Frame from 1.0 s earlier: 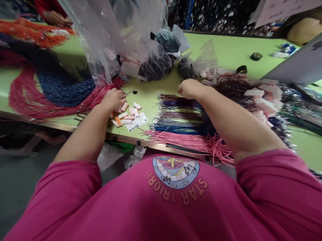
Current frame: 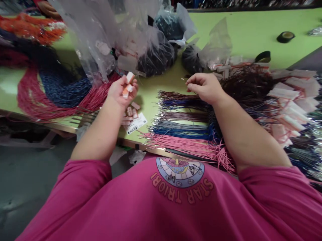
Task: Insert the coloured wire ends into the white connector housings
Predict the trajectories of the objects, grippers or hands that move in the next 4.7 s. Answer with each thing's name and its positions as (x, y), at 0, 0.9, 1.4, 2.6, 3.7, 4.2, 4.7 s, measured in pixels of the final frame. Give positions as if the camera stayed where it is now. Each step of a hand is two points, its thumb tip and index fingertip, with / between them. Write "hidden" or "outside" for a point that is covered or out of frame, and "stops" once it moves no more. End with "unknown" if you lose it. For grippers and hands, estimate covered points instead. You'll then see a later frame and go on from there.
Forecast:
white and orange connector housing: (130, 78) (173, 98) (174, 99) (176, 101) (168, 91) (169, 92) (170, 95)
white and orange connector housing: (129, 88) (166, 110) (167, 109) hidden hidden hidden hidden
white and orange connector housing: (125, 94) (160, 114) (162, 114) hidden (158, 109) stops
brown wire: (185, 80) (180, 94) (180, 96) (180, 101) (179, 94) (180, 94) (181, 95)
dark blue wire: hidden hidden hidden hidden (186, 102) (195, 99) (175, 112)
left hand: (133, 76)/(135, 80) (178, 102)/(178, 90) (178, 101)/(176, 95) (179, 103)/(179, 99) (170, 96)/(171, 87) (170, 97)/(172, 89) (172, 100)/(173, 92)
right hand: (186, 87)/(184, 86) (182, 96)/(181, 97) (184, 97)/(182, 101) (180, 99)/(178, 102) (194, 103)/(192, 105) (200, 98)/(199, 101) (182, 117)/(177, 117)

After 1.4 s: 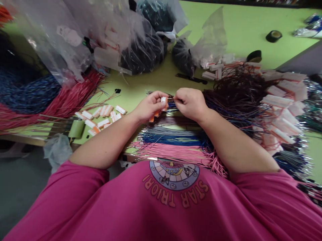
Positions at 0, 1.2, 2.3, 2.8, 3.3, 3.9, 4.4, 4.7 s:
white and orange connector housing: (165, 102) (167, 104) (158, 93) (158, 94) (160, 98) (166, 105) stops
white and orange connector housing: (151, 119) hidden (147, 113) (146, 113) (147, 115) (149, 121) (152, 123) (152, 123)
dark blue wire: hidden hidden (178, 104) (188, 100) (166, 118) (170, 112) (174, 106) (173, 106)
left hand: (169, 104)/(167, 98) (171, 107)/(170, 102) (160, 99)/(161, 88) (160, 100)/(162, 90) (163, 103)/(164, 94) (170, 110)/(169, 99) (171, 112)/(170, 101) (170, 112)/(171, 103)
right hand: (176, 100)/(174, 104) (171, 102)/(169, 105) (187, 106)/(184, 107) (193, 99)/(192, 103) (174, 124)/(169, 123) (175, 115)/(174, 117) (177, 105)/(175, 108) (176, 105)/(173, 109)

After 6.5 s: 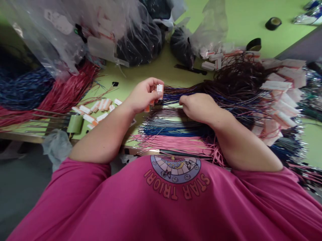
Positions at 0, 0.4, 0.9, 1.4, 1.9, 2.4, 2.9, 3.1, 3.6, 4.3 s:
white and orange connector housing: (160, 90) (167, 98) (167, 99) (169, 101) (161, 88) (162, 91) (163, 93) (163, 93) (165, 97) (168, 100)
white and orange connector housing: (147, 109) (150, 114) (151, 115) (154, 117) (148, 108) (149, 110) (149, 111) (149, 111) (149, 113) (153, 117)
dark blue wire: (175, 92) (181, 96) hidden hidden hidden hidden hidden hidden hidden hidden
dark blue wire: (178, 106) (161, 131) (175, 100) (173, 102) (177, 82) (177, 93) hidden hidden hidden hidden
grey wire: hidden hidden hidden hidden hidden hidden (158, 119) (163, 116) (175, 97) (173, 103)
left hand: (162, 96)/(163, 85) (169, 102)/(170, 91) (171, 103)/(170, 92) (172, 106)/(171, 97) (162, 95)/(165, 85) (164, 98)/(166, 87) (165, 100)/(167, 89) (165, 99)/(166, 89) (169, 104)/(168, 91) (173, 106)/(171, 95)
right hand: (186, 104)/(181, 105) (169, 125)/(163, 128) (178, 99)/(175, 102) (174, 103)/(173, 105) (180, 113)/(177, 114) (181, 121)/(178, 122) (162, 119)/(160, 123) (166, 116)/(164, 118) (180, 98)/(174, 99) (175, 103)/(171, 106)

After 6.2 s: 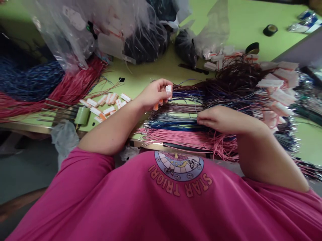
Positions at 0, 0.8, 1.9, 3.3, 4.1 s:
white and orange connector housing: (169, 90) (173, 94) (174, 99) (169, 93) (170, 94)
white and orange connector housing: (156, 107) (156, 109) (159, 114) (153, 109) (154, 109)
blue wire: (194, 120) (164, 117) (177, 103) (190, 93) (191, 94)
pink wire: hidden hidden hidden (172, 139) (138, 165)
left hand: (170, 96)/(172, 86) (176, 102)/(175, 91) (178, 106)/(176, 96) (171, 99)/(172, 90) (173, 101)/(174, 92)
right hand: (197, 122)/(201, 128) (169, 116)/(164, 120) (178, 105)/(177, 106) (180, 142)/(180, 146) (165, 153)/(159, 155)

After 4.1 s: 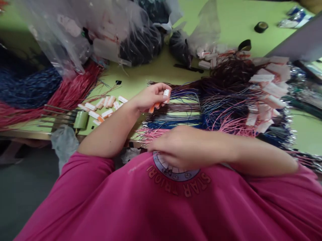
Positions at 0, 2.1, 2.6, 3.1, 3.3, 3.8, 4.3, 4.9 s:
white and orange connector housing: (167, 94) (271, 76) (267, 71) (259, 60) stops
white and orange connector housing: (157, 106) (165, 109) (165, 105) (169, 95) (168, 81) (162, 87) (166, 94) (165, 93)
white and orange connector housing: (151, 110) (160, 112) (159, 109) (158, 105) (151, 100) (152, 104) (154, 110) (154, 110)
pink wire: (138, 165) (237, 113) (243, 92) stops
brown wire: hidden hidden hidden hidden hidden (175, 87) (178, 84) (180, 76)
left hand: (170, 101)/(170, 92) (169, 107)/(170, 95) (169, 97)/(168, 92) (169, 90)/(165, 79) (163, 79)/(162, 80) (164, 89)/(163, 84) (171, 97)/(168, 92) (170, 97)/(168, 90)
right hand: (163, 151)/(158, 154) (273, 81)/(277, 83) (270, 72)/(275, 74) (169, 94)/(171, 99) (174, 81)/(172, 83) (178, 87)/(175, 87) (183, 83)/(178, 84) (183, 80)/(177, 79)

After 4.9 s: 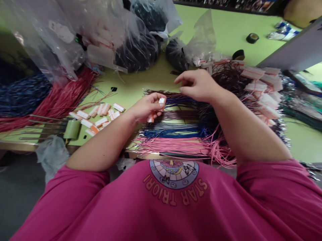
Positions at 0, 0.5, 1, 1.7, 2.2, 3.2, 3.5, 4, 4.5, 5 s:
white and orange connector housing: (162, 102) (164, 105) (164, 103) (167, 105) (166, 106) (162, 102) (153, 91) (154, 92) (154, 92) (155, 94)
white and orange connector housing: (150, 118) (154, 120) (154, 120) hidden hidden hidden (147, 111) (147, 111) (148, 111) (148, 114)
brown wire: (177, 84) (171, 101) (170, 104) (172, 103) (171, 104) (169, 99) (168, 92) (168, 92) (169, 92) (171, 93)
dark blue wire: hidden hidden hidden hidden hidden hidden hidden (176, 102) (188, 97) (183, 101)
left hand: (167, 106)/(165, 99) (170, 107)/(166, 99) (170, 107)/(167, 99) (171, 109)/(171, 102) (170, 109)/(170, 104) (165, 105)/(163, 98) (156, 95)/(154, 88) (156, 96)/(155, 88) (157, 96)/(156, 89) (159, 98)/(158, 90)
right hand: (180, 89)/(173, 87) (174, 100)/(169, 103) (173, 102)/(171, 109) (172, 103)/(173, 109) (170, 105)/(172, 110) (172, 98)/(168, 100) (184, 100)/(179, 101) (180, 102)/(176, 101) (192, 95)/(190, 97) (184, 102)/(179, 103)

